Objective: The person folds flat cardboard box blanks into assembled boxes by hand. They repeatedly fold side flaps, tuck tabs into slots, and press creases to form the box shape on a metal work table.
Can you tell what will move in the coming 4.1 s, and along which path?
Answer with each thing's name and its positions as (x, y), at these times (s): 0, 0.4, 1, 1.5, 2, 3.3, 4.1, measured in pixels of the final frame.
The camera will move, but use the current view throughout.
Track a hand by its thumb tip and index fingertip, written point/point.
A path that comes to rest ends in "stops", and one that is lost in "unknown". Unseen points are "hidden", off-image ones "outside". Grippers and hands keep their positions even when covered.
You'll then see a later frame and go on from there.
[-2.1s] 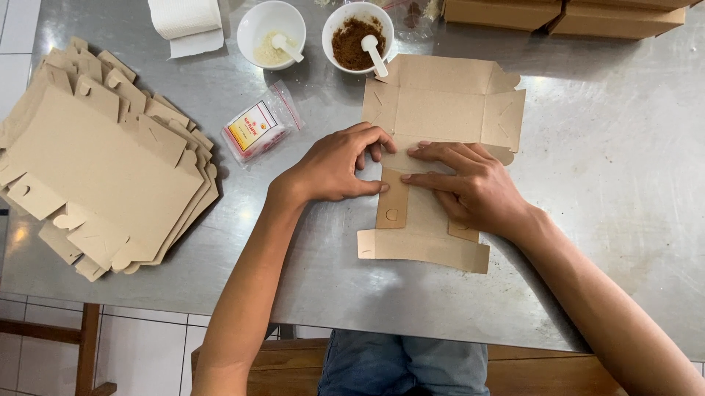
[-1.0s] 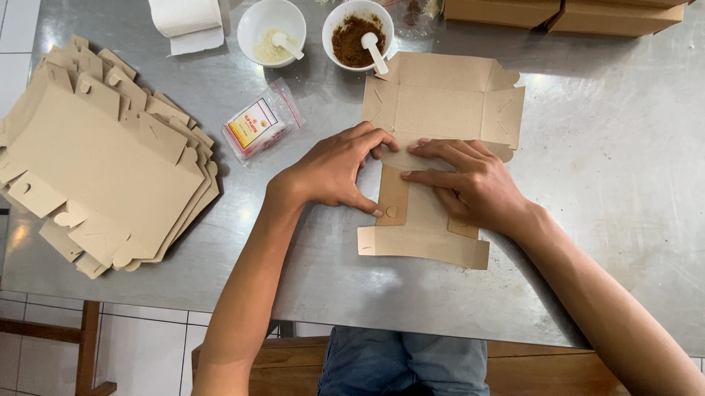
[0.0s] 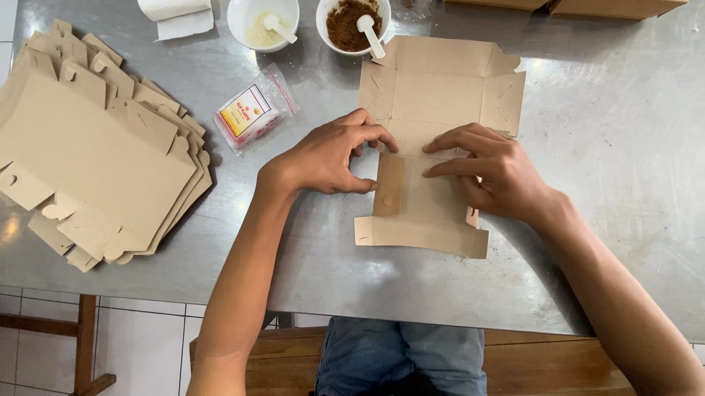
brown die-cut cardboard box blank: (432, 142) (434, 147) (509, 190) (405, 223) (405, 218) stops
left hand: (372, 190)/(390, 153) (358, 172)/(379, 169) (394, 185)/(386, 143) (346, 167)/(313, 125) (440, 169)/(444, 135) (434, 175)/(444, 146) (434, 175)/(444, 146)
right hand: (462, 163)/(432, 178) (542, 184)/(480, 183) (614, 215)/(610, 204) (491, 179)/(488, 178) (483, 168)/(472, 170) (447, 168)/(459, 99) (447, 190)/(458, 102)

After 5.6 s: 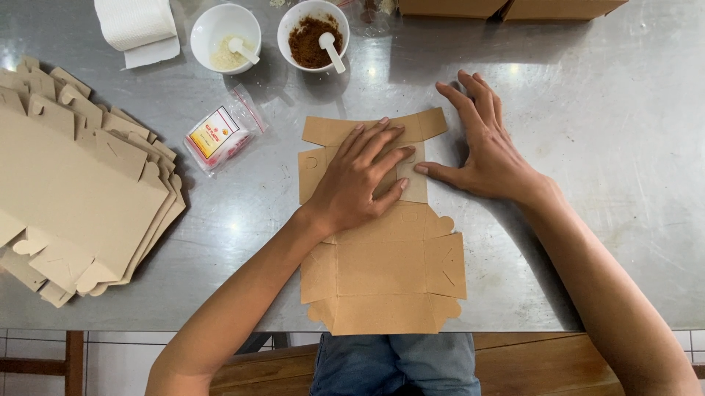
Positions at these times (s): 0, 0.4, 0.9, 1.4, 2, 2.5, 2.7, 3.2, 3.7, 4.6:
right hand: (419, 169)/(438, 86) (421, 198)/(430, 93) (419, 185)/(431, 94) (420, 151)/(438, 92) (417, 190)/(426, 99) (421, 197)/(426, 99) (418, 183)/(428, 100) (423, 146)/(439, 91) (420, 180)/(433, 92) (419, 165)/(434, 93)

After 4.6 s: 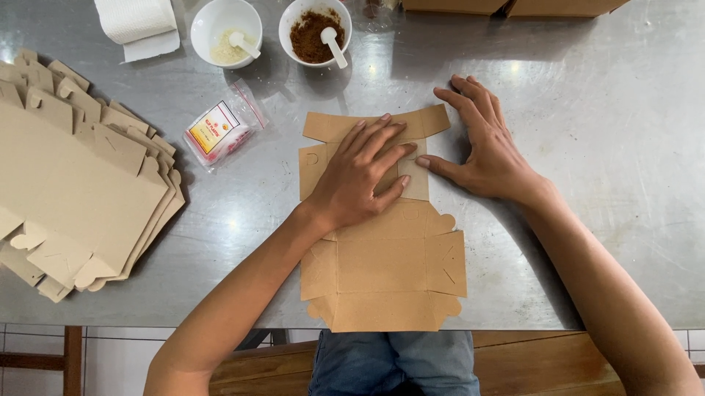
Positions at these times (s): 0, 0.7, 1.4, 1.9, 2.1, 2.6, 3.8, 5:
left hand: (407, 178)/(413, 148) (408, 176)/(412, 148) (323, 195)/(307, 142) (325, 201)/(313, 140) (343, 161)/(326, 126) (323, 147)/(326, 132) (325, 173)/(327, 130) (324, 197)/(328, 133)
right hand: (421, 162)/(437, 89) (421, 164)/(433, 96) (409, 193)/(398, 156) (374, 177)/(371, 175) (367, 175)/(366, 167) (359, 179)/(346, 171) stops

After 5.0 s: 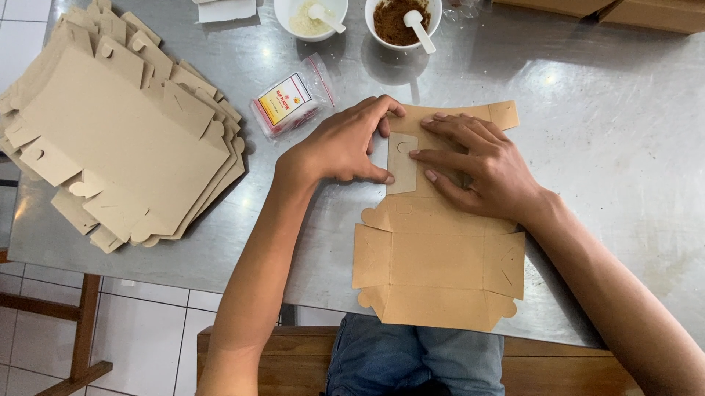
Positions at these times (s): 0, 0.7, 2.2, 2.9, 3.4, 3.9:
left hand: (386, 186)/(399, 121) (389, 142)/(392, 120) (389, 143)/(392, 121) (388, 170)/(394, 128) (390, 179)/(395, 120) (405, 163)/(392, 124)
right hand: (430, 171)/(419, 158) (430, 172)/(419, 159) (431, 173)/(418, 160) (433, 172)/(418, 159) (430, 171)/(418, 158) (478, 173)/(507, 169)

